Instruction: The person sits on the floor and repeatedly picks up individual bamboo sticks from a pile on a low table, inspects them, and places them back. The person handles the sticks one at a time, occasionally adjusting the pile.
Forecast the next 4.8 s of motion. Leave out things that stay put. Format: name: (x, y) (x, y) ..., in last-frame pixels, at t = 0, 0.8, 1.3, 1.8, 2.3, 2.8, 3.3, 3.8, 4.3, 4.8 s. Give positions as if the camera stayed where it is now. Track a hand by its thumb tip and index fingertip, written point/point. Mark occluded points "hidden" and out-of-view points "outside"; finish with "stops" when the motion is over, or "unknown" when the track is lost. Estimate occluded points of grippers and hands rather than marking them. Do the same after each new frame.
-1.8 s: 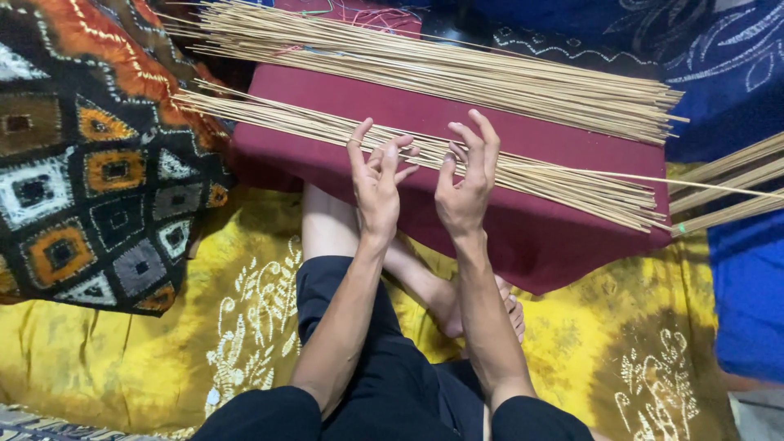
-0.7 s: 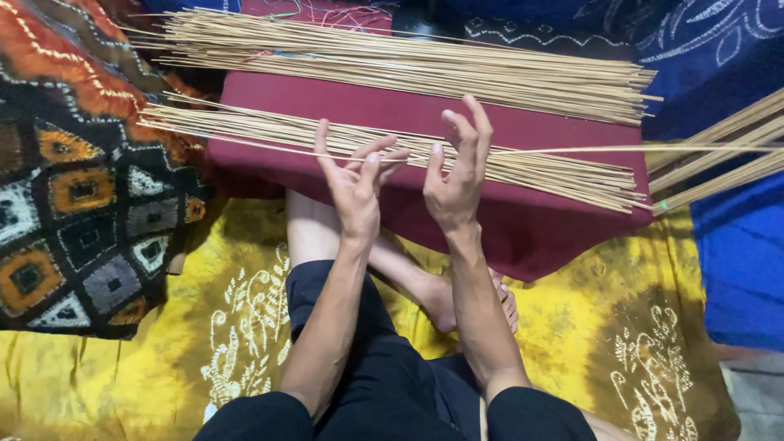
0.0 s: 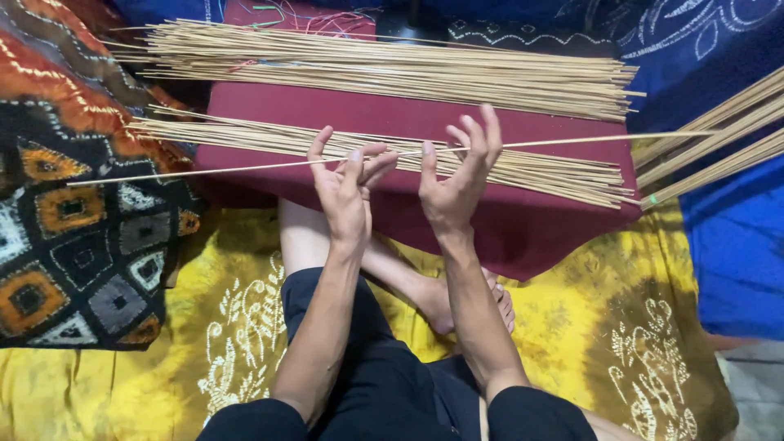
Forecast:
thin bamboo stick: (394, 153) (446, 149) (338, 157) (285, 152) (260, 140) (303, 151) (444, 149) (491, 158) (478, 155) (428, 160)
left hand: (357, 154)/(327, 129) (389, 161)/(379, 144) (395, 148)/(369, 121) (372, 141)/(352, 113) (355, 140)/(357, 122) (358, 139)/(361, 122) (364, 131)/(384, 120) (382, 136)/(399, 121) (365, 140)/(392, 132) (358, 144)/(370, 147)
right hand: (429, 141)/(468, 113) (439, 135)/(436, 119) (452, 143)/(451, 129) (479, 140)/(481, 121) (537, 134)/(507, 115) (551, 134)/(559, 109) (482, 140)/(495, 119) (459, 144)/(478, 128) (463, 142)/(472, 129) (467, 153)/(444, 145)

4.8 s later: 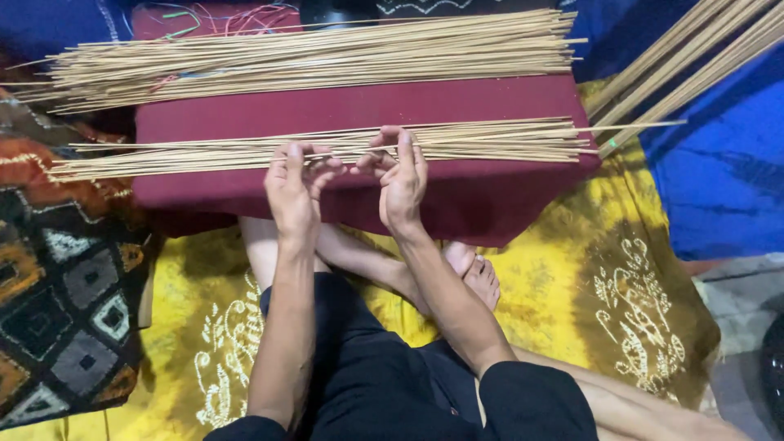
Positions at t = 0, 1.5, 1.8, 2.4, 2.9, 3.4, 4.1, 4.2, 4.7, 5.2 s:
thin bamboo stick: hidden hidden hidden hidden (365, 34) (326, 26) (330, 22) (338, 23) (349, 89) (429, 105)
left hand: (292, 146)/(307, 147) (321, 149)/(331, 171) (327, 152)/(335, 173) (351, 82)/(350, 88) (335, 42)/(343, 39) (333, 28)/(340, 25) (336, 28)/(337, 22) (335, 25)/(337, 19) (235, 96)/(240, 81) (285, 130)/(283, 117)
right hand: (408, 135)/(384, 131) (422, 133)/(395, 155) (422, 132)/(404, 159) (444, 80)/(438, 99) (418, 33)/(406, 9) (411, 21)/(403, 16) (410, 24)/(402, 15) (416, 25)/(407, 14) (474, 77)/(460, 64) (358, 108)/(396, 73)

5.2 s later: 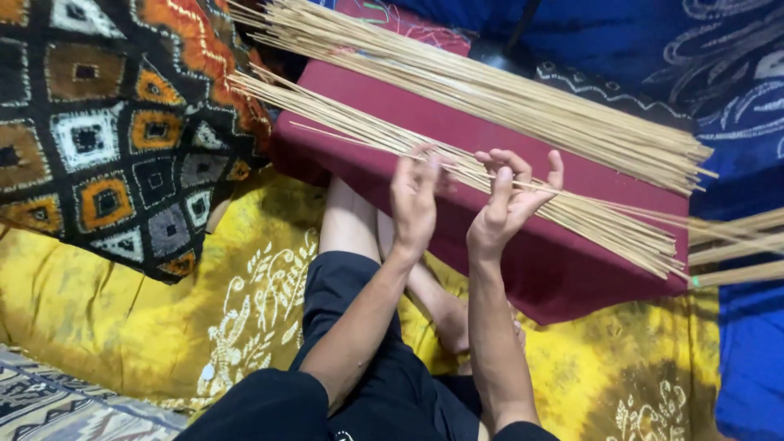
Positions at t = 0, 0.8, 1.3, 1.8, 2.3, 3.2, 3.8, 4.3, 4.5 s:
thin bamboo stick: (576, 197) (607, 216) (619, 237) (603, 237) (514, 210) (434, 187) (414, 171) (393, 161) (370, 144)
left hand: (434, 157)/(434, 145) (469, 169)/(465, 151) (492, 179)/(486, 148) (453, 173)/(462, 153) (416, 165)/(422, 141) (434, 178)/(424, 148) (441, 174)/(430, 144) (457, 180)/(461, 158) (447, 170)/(454, 149)
right hand: (506, 169)/(558, 157) (497, 179)/(530, 161) (523, 193)/(550, 179) (532, 197)/(551, 182) (491, 187)/(508, 169) (506, 187)/(508, 168) (497, 191)/(500, 179) (508, 195)/(493, 183) (528, 199)/(518, 188)

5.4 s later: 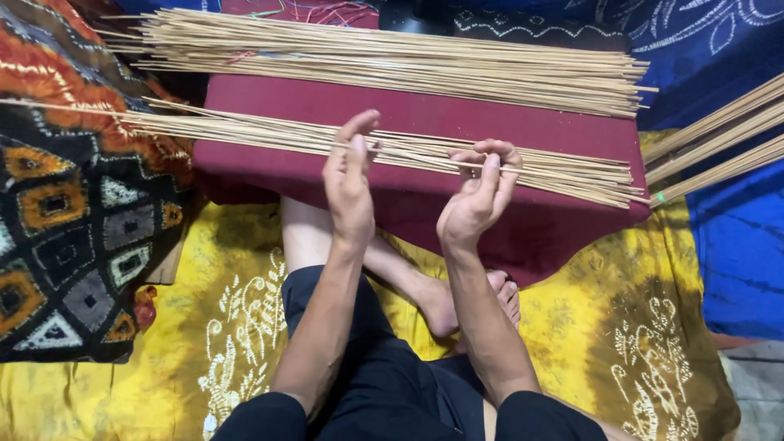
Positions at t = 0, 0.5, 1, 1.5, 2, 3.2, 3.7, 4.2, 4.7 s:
thin bamboo stick: (251, 131) (429, 156) (497, 168) (552, 163) (589, 150) (419, 167) (384, 169) (354, 162) (381, 152)
left hand: (357, 138)/(376, 117) (372, 138)/(392, 112) (389, 140)/(411, 124) (400, 147)/(418, 152) (374, 158)/(395, 174) (381, 164)/(380, 153) (350, 154)/(344, 135) (324, 146)/(319, 135) (395, 146)/(394, 142)
right hand: (497, 159)/(498, 143) (501, 155)/(510, 146) (470, 151)/(456, 148) (452, 150)/(429, 157) (432, 154)/(412, 161) (435, 157)/(415, 160) (431, 164)/(425, 155) (458, 154)/(444, 145) (467, 159)/(436, 160)

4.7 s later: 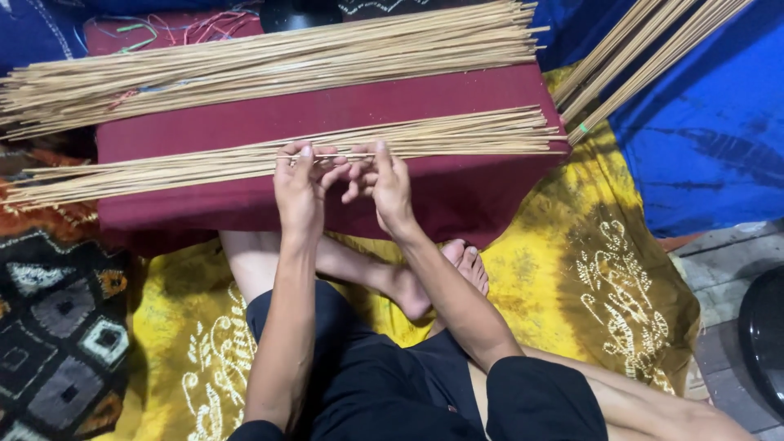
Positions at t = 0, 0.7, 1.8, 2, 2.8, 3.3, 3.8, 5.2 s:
thin bamboo stick: hidden hidden (299, 80) (291, 77) (277, 123) (261, 141) (221, 177) (170, 173)
left hand: (306, 149)/(305, 145) (337, 144)/(347, 168) (316, 85)/(322, 73) (320, 78)/(320, 65) (289, 110)/(276, 104) (306, 124)/(305, 110) (296, 146)/(283, 113) (277, 143)/(202, 103)
right hand: (382, 142)/(354, 151) (387, 129)/(380, 168) (384, 74)/(382, 69) (390, 60)/(387, 56) (363, 93)/(419, 82) (336, 116)/(326, 95) (319, 137)/(324, 103) (381, 130)/(376, 88)

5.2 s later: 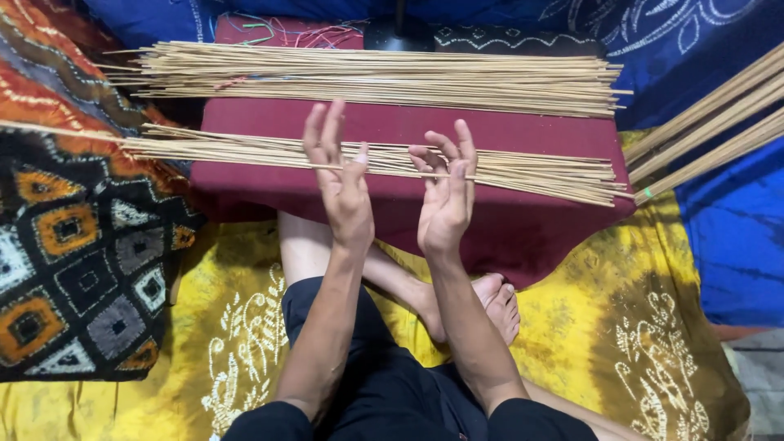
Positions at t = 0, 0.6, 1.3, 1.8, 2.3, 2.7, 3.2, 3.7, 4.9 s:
thin bamboo stick: (270, 160) (175, 134) (202, 146) (397, 170) (478, 176) (542, 169) (586, 149) (617, 165) (528, 167)
left hand: (365, 154)/(313, 107) (373, 153)/(356, 107) (402, 153)/(403, 117) (390, 156)/(367, 114) (380, 158)/(365, 126) (360, 160)/(352, 125) (366, 165)/(360, 130) (374, 175)/(369, 138) (335, 176)/(317, 130)
right hand: (462, 162)/(463, 123) (448, 171)/(427, 138) (447, 161)/(466, 137) (459, 158)/(501, 145) (453, 155)/(505, 142) (452, 160)/(497, 143) (429, 161)/(474, 141) (417, 165)/(462, 144) (451, 160)/(476, 148)

